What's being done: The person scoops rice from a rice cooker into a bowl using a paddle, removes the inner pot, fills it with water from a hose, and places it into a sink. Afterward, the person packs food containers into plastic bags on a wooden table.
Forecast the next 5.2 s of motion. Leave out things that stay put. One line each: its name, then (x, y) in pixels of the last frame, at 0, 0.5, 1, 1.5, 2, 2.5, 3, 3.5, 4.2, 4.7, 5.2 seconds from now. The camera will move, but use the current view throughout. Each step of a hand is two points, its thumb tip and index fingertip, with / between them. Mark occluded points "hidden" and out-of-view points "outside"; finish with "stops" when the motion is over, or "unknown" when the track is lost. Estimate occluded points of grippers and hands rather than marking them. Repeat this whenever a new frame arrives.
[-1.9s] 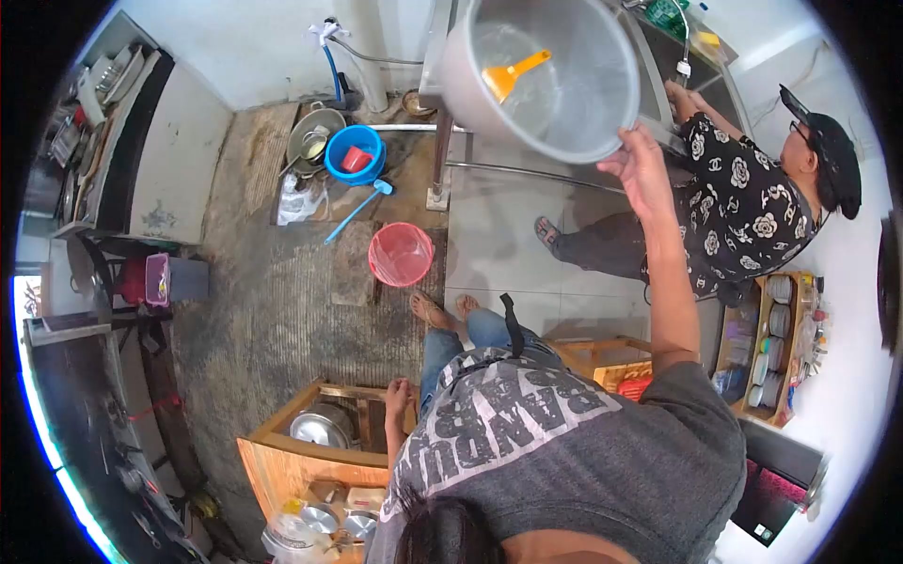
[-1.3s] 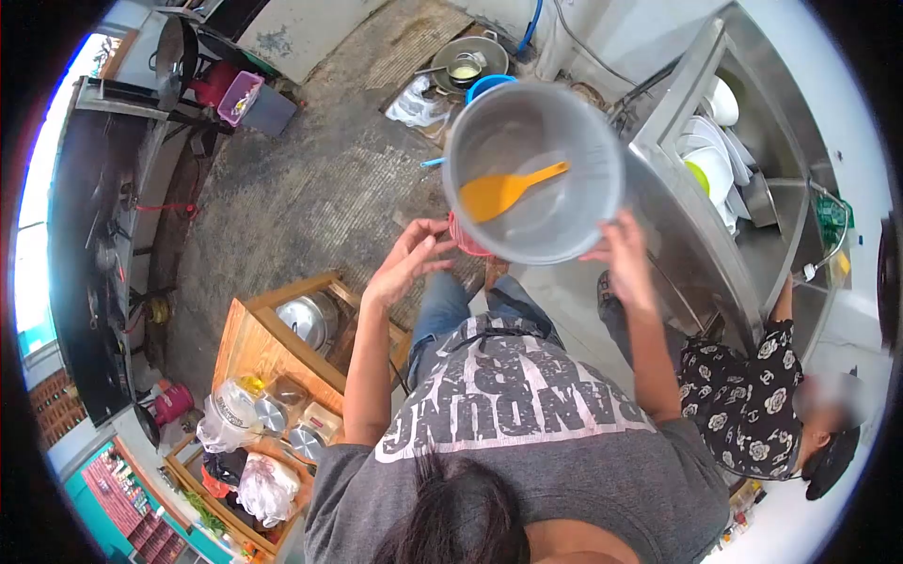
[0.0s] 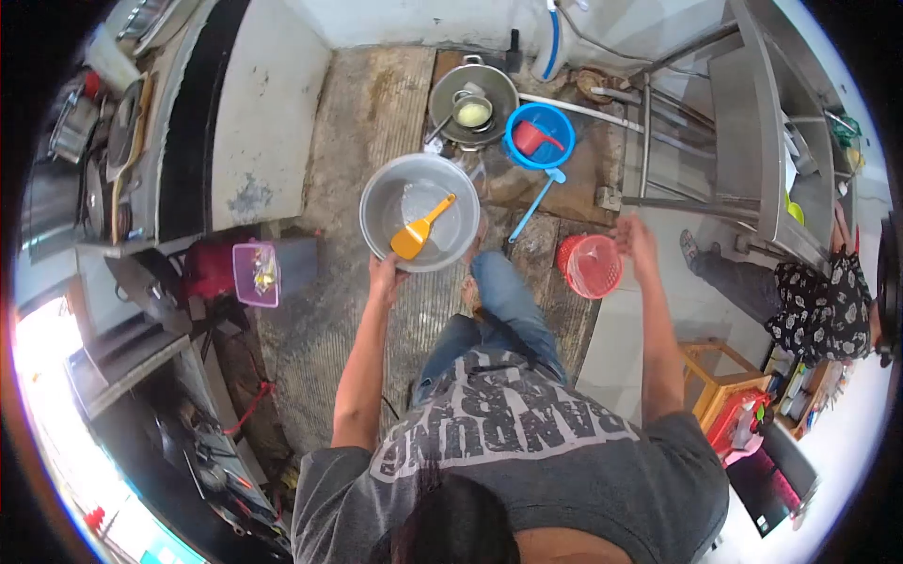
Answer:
gray rice cooker inner pot: (419, 211) (472, 124) (505, 96) (525, 96) (528, 97) (529, 104) (525, 109) (526, 114) stops
yellow rice paddle: (419, 231) (465, 140) (496, 107) (516, 106) (520, 109) (520, 115) (517, 119) (519, 126) stops
left hand: (398, 254)/(390, 243) (449, 145)/(442, 139) (485, 109)/(476, 102) (505, 106)/(499, 99) (507, 108)/(501, 99) (507, 111)/(501, 102) (503, 112)/(499, 106) (504, 123)/(500, 115) (415, 138)/(420, 136) (407, 134)/(415, 135) (407, 134)/(415, 135)
right hand: (631, 210)/(616, 223) (622, 34)/(615, 47) outside outside outside (554, 3)/(556, 4) (530, 159)/(535, 161) (527, 133)/(541, 138) (529, 139)/(534, 135) stops

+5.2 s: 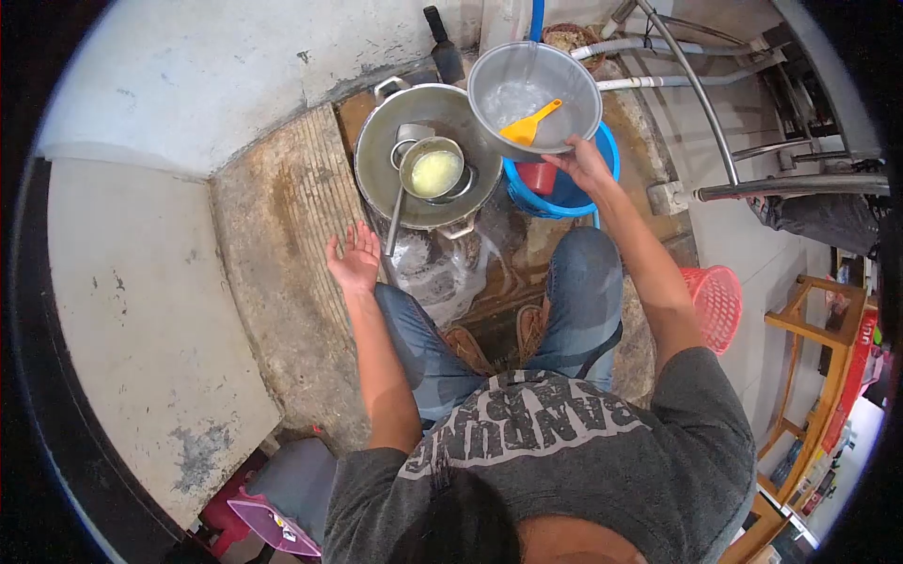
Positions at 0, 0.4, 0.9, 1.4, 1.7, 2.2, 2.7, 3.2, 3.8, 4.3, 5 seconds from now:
gray rice cooker inner pot: (533, 100) (534, 98) (537, 121) (543, 109) stops
left hand: (333, 236)/(350, 228) (334, 234)/(351, 225) (346, 235)/(362, 228) (347, 231)/(364, 225) (348, 230)/(364, 224) (348, 230)/(364, 225) (346, 232)/(362, 225) (348, 233)/(362, 228) (365, 14)/(364, 10) unknown

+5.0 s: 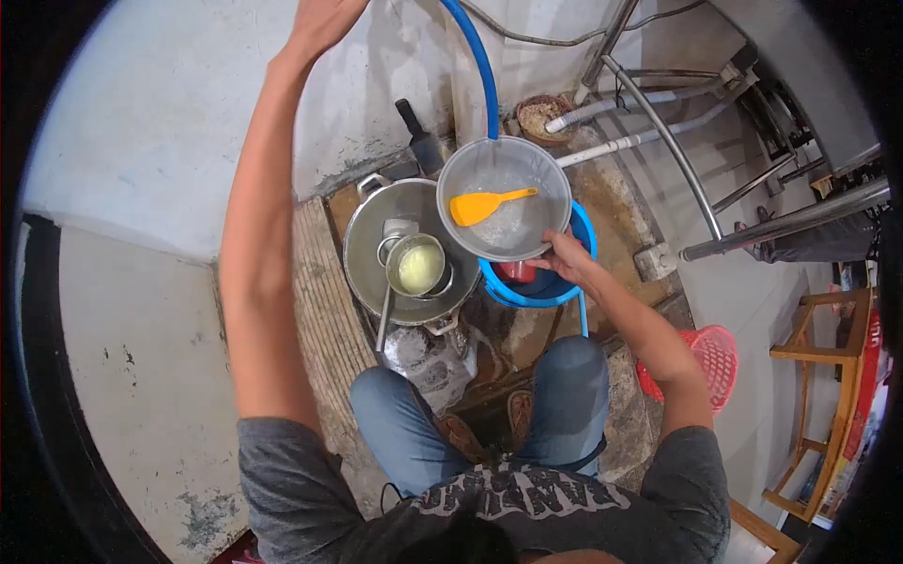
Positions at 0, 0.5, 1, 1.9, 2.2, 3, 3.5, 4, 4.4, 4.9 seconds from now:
gray rice cooker inner pot: (504, 199) (530, 211) (742, 339) hidden hidden outside hidden hidden hidden hidden
yellow rice paddle: (484, 204) (507, 214) (719, 352) hidden hidden (721, 553) hidden hidden hidden hidden
left hand: outside (435, 477)/(429, 449) outside outside outside outside outside outside/(561, 469) unknown
right hand: (543, 233)/(543, 218) (569, 253)/(576, 233) (776, 420)/(759, 392) unknown

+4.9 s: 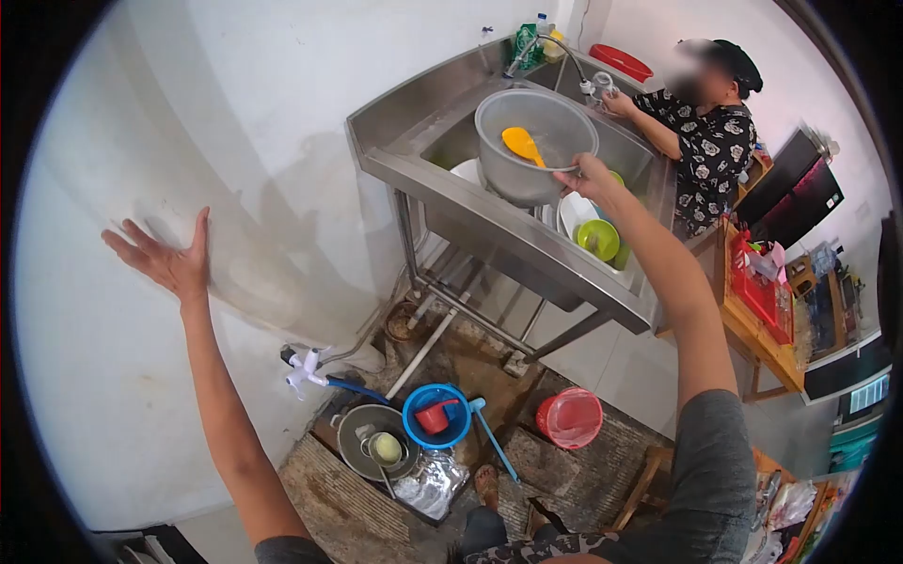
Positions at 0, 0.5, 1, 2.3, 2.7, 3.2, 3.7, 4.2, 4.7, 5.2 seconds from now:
gray rice cooker inner pot: (535, 144) (500, 153) (499, 153) (551, 127) (604, 184) (602, 199) (601, 203) stops
yellow rice paddle: (523, 145) (490, 159) (493, 165) (539, 130) (599, 193) (588, 201) (596, 219) stops
left hand: (204, 206)/(122, 214) (202, 203)/(124, 208) (197, 199)/(128, 200) (199, 196)/(129, 198) (198, 197)/(129, 200) (197, 197)/(130, 200) (195, 197)/(129, 200) (197, 197)/(129, 200) (198, 199)/(133, 208) (589, 459)/(591, 454)
right hand: (571, 161)/(567, 162) (526, 165)/(524, 166) (525, 171)/(523, 173) (592, 149)/(587, 151) (639, 210)/(633, 211) (632, 230)/(625, 231) (629, 239)/(633, 237) (627, 244)/(634, 242) (656, 342)/(647, 350) (645, 531)/(643, 526)

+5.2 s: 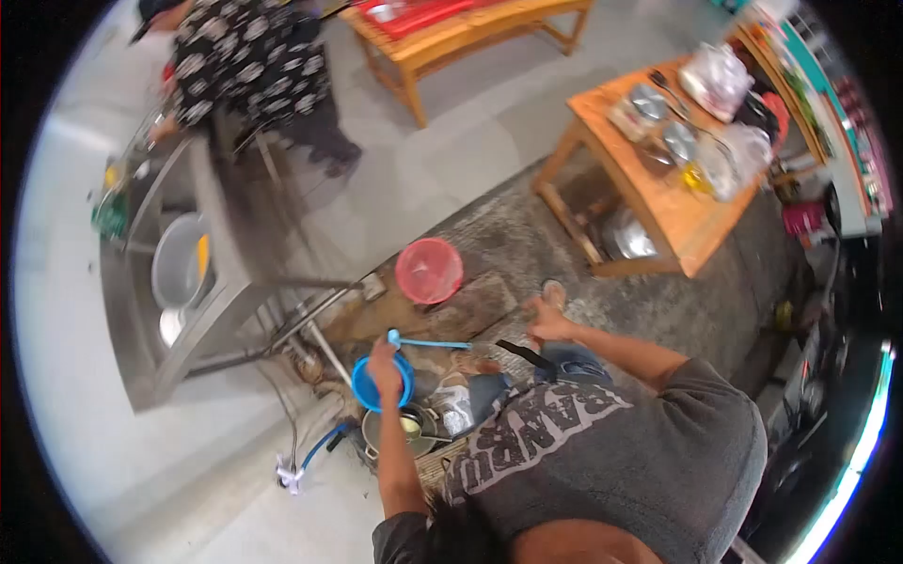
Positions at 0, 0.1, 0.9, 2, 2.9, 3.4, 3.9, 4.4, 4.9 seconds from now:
left hand: (386, 352)/(387, 344) (484, 294)/(478, 274) (705, 308)/(705, 300) (825, 264)/(828, 260) (771, 123)/(770, 119) (770, 116)/(770, 103) (773, 112)/(772, 90) stops
right hand: (527, 324)/(526, 317) (540, 297)/(535, 286) (680, 338)/(675, 323) (817, 252)/(808, 246) (815, 157)/(813, 158) (768, 123)/(764, 114) (765, 118)/(762, 99) (779, 128)/(774, 123) (778, 124)/(773, 112)

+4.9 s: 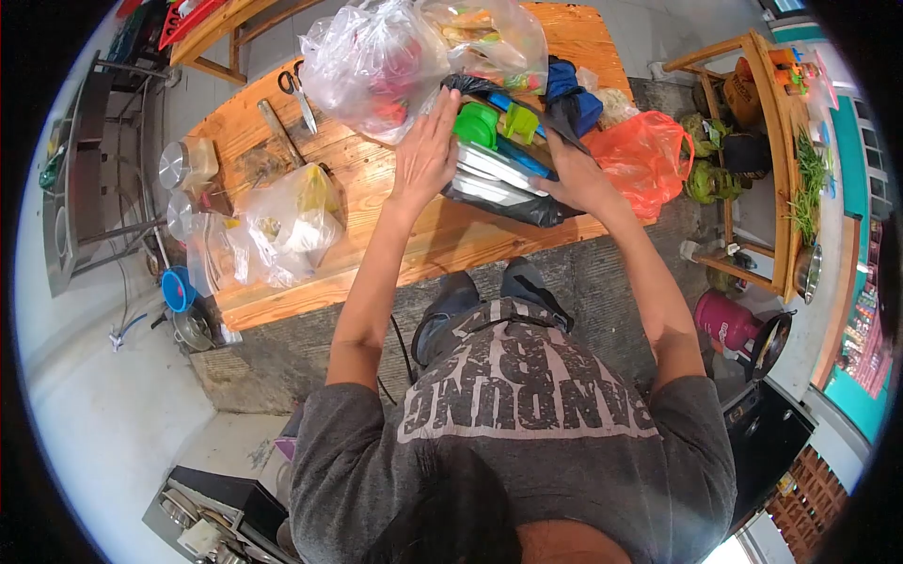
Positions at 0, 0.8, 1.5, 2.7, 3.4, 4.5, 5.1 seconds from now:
black plastic bag: (508, 155) (518, 179) (542, 212) (178, 124) (192, 125) (107, 330) (208, 314)
glass jar with silver lid: (188, 213) (188, 213) (188, 213) (163, 231) (165, 216) (136, 262) (136, 262)
left hand: (453, 140)/(454, 90) (539, 148)/(520, 126) (515, 200)/(489, 145) (163, 203)/(155, 190) (188, 216)/(144, 220) (221, 339)/(224, 324) (218, 346)/(220, 332)
right hand: (537, 180)/(547, 144) (542, 143)/(524, 122) (567, 114)/(542, 112) (139, 62)/(144, 68) (146, 79)/(153, 88) (58, 335)/(65, 337) (156, 344)/(164, 333)

